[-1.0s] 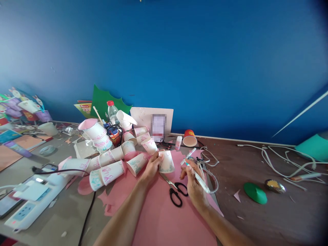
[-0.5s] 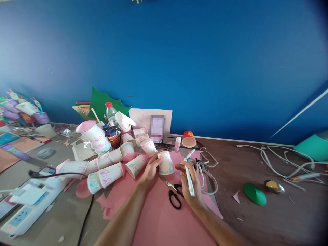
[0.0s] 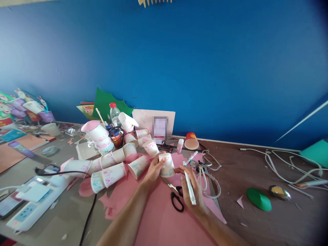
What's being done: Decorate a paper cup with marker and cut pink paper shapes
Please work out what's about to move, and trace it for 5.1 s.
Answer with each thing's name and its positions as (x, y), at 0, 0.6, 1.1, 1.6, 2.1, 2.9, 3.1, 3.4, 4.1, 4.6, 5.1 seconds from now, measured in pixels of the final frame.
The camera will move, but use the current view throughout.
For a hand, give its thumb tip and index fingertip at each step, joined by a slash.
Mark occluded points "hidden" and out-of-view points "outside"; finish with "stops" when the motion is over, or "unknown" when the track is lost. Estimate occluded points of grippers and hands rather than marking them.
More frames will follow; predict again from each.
white marker with teal tip: (189, 186) (196, 180) (195, 180) (195, 182) (196, 180) stops
right hand: (183, 175)/(178, 165) (185, 173)/(179, 172) (183, 174)/(179, 174) (182, 176)/(177, 177) (184, 173)/(180, 175) stops

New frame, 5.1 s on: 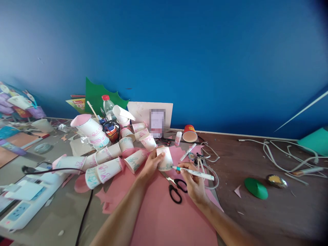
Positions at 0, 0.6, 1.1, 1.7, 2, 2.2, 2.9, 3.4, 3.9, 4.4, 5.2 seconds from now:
right hand: (182, 167)/(179, 169) (183, 167)/(179, 170) (183, 166)/(180, 170) (184, 166)/(181, 169) (184, 165)/(181, 169) (183, 166)/(180, 170) (184, 166)/(181, 169) (185, 166)/(181, 169) (184, 166)/(181, 171) (185, 165)/(182, 166) (183, 165)/(182, 157)

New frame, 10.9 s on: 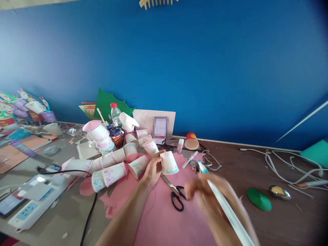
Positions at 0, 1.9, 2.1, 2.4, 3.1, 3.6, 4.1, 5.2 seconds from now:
white paper cup with teal drawings: (169, 163) (177, 163) (176, 163) (172, 159) (176, 163) (179, 159) (179, 160) (174, 161)
white marker with teal tip: hidden (196, 178) (197, 178) (201, 176) (191, 180) (199, 175) (200, 174) (190, 176)
left hand: (163, 159)/(166, 150) (174, 169)/(174, 154) unknown

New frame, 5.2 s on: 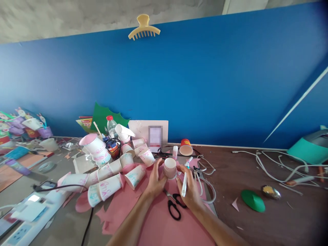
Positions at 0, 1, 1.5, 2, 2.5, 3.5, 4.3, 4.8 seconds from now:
white paper cup with teal drawings: (170, 168) (163, 176) (163, 176) (163, 176) (163, 176) (179, 159) (176, 159) (176, 159)
white marker with teal tip: (185, 182) (183, 184) (181, 186) (175, 194) (175, 189) (183, 165) (177, 179) (168, 196)
black-handled scissors: (172, 200) (172, 200) (172, 200) (172, 200) (172, 200) (172, 200) (172, 200) (161, 209)
left hand: (168, 175)/(163, 159) (151, 162)/(156, 163) (155, 156)/(156, 157) (148, 181)/(150, 182) (135, 204)/(135, 197) (139, 198)/(139, 190) (140, 196)/(138, 185) (141, 197)/(141, 191)
right hand: (178, 177)/(179, 167) (175, 181)/(176, 167) (175, 182)/(175, 168) (167, 192)/(166, 177) (168, 188)/(170, 171) (178, 164)/(178, 152) (170, 177)/(171, 163) (164, 201)/(161, 184)

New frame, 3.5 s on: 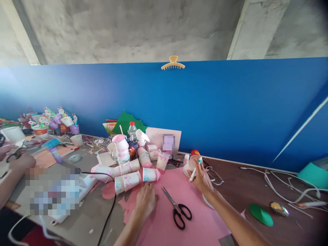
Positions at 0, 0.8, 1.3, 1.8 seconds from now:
white marker with teal tip: (195, 171) (190, 181) (181, 197) (186, 202)
black-handled scissors: (177, 208) (177, 208) (174, 208) (178, 194)
right hand: (190, 170)/(190, 159) (184, 180)/(185, 167) (177, 201)/(174, 185) (192, 205)/(180, 194)

